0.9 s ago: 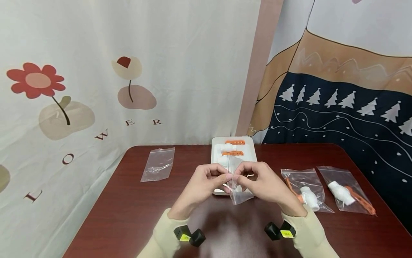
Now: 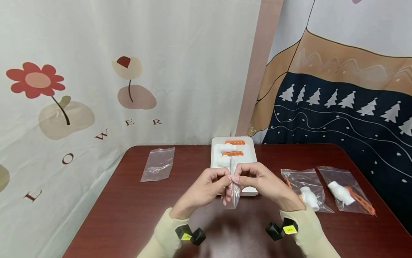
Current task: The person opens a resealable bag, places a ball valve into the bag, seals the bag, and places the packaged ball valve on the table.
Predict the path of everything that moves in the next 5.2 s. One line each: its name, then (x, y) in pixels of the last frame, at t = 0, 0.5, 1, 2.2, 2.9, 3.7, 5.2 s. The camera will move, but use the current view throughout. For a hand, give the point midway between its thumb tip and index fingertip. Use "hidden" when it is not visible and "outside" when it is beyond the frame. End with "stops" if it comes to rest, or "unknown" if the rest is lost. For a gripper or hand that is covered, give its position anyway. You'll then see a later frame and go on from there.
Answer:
clear resealable plastic bag: (233, 187) (233, 185) (230, 186) (241, 193) (258, 188) stops
left hand: (228, 186) (221, 184) (208, 185) (215, 185) (222, 160) (228, 161) (225, 167)
right hand: (229, 184) (230, 182) (241, 180) (246, 179) (255, 174) (255, 175) (252, 176)

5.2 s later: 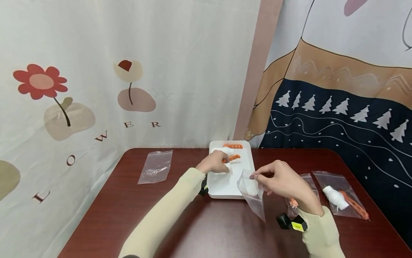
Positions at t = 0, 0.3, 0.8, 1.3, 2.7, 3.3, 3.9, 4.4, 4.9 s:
clear resealable plastic bag: (253, 193) (252, 193) (245, 197) (239, 199) (234, 203) (236, 203) (236, 202) (236, 201) (237, 198)
white ball valve with orange handle: (226, 163) (225, 158) (225, 150) (222, 150) (229, 172) (231, 177) (230, 176) (229, 179) (229, 184)
left hand: (222, 170) (223, 162) (221, 155) (217, 152) (226, 178) (228, 185) (225, 173) (226, 176) (226, 182)
right hand: (248, 179) (246, 179) (239, 184) (233, 186) (234, 183) (233, 182) stops

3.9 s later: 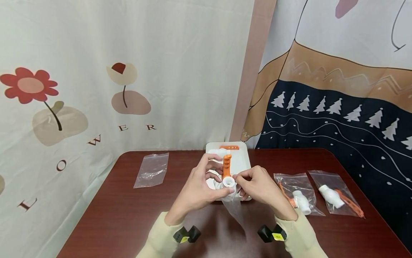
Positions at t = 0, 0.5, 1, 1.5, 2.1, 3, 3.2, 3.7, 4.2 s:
clear resealable plastic bag: (234, 204) (234, 204) (236, 200) (233, 199) (225, 200) (218, 189) (217, 188) (224, 198) (227, 195)
white ball valve with orange handle: (228, 178) (227, 181) (227, 187) (234, 200) (228, 202) (215, 194) (214, 193) (224, 205) (230, 202)
left hand: (223, 176) (224, 178) (224, 185) (222, 184) (218, 184) (204, 171) (203, 172) (202, 184) (198, 185)
right hand: (229, 184) (229, 185) (229, 183) (229, 185) (225, 187) (223, 201) (225, 196) (231, 190) (238, 182)

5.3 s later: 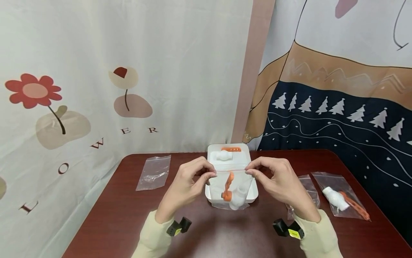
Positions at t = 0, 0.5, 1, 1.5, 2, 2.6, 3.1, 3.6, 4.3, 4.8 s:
clear resealable plastic bag: (230, 188) (231, 187) (230, 185) (229, 188) (226, 195) (232, 196) (229, 197) (228, 195) (229, 197) (225, 195)
white ball valve with orange handle: (235, 196) (236, 195) (234, 192) (230, 193) (227, 201) (235, 202) (231, 203) (230, 201) (232, 202) (226, 200)
left hand: (210, 176) (210, 174) (211, 174) (214, 175) (219, 179) stops
right hand: (242, 173) (244, 173) (245, 173) (244, 173) (226, 182) (227, 183) (226, 183) stops

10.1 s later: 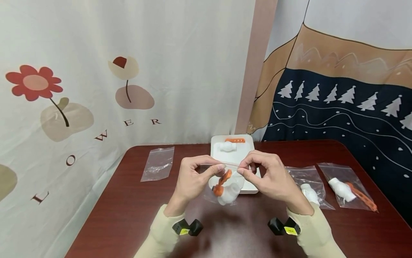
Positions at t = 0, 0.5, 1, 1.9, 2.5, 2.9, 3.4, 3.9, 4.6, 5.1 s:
clear resealable plastic bag: (227, 184) (225, 182) (226, 184) (228, 189) (226, 186) (220, 181) (216, 176) (234, 175) (230, 175) (208, 170)
white ball valve with orange handle: (226, 192) (225, 190) (228, 191) (230, 196) (229, 194) (224, 188) (219, 184) (240, 183) (235, 186) (213, 180)
left hand: (218, 168) (215, 164) (222, 167) (226, 171) (220, 167) (211, 161) (203, 155) (215, 157) (223, 173) (202, 165)
right hand: (234, 172) (240, 169) (233, 172) (227, 176) (230, 175) (234, 173) (238, 170) (242, 159) (240, 158) (235, 169)

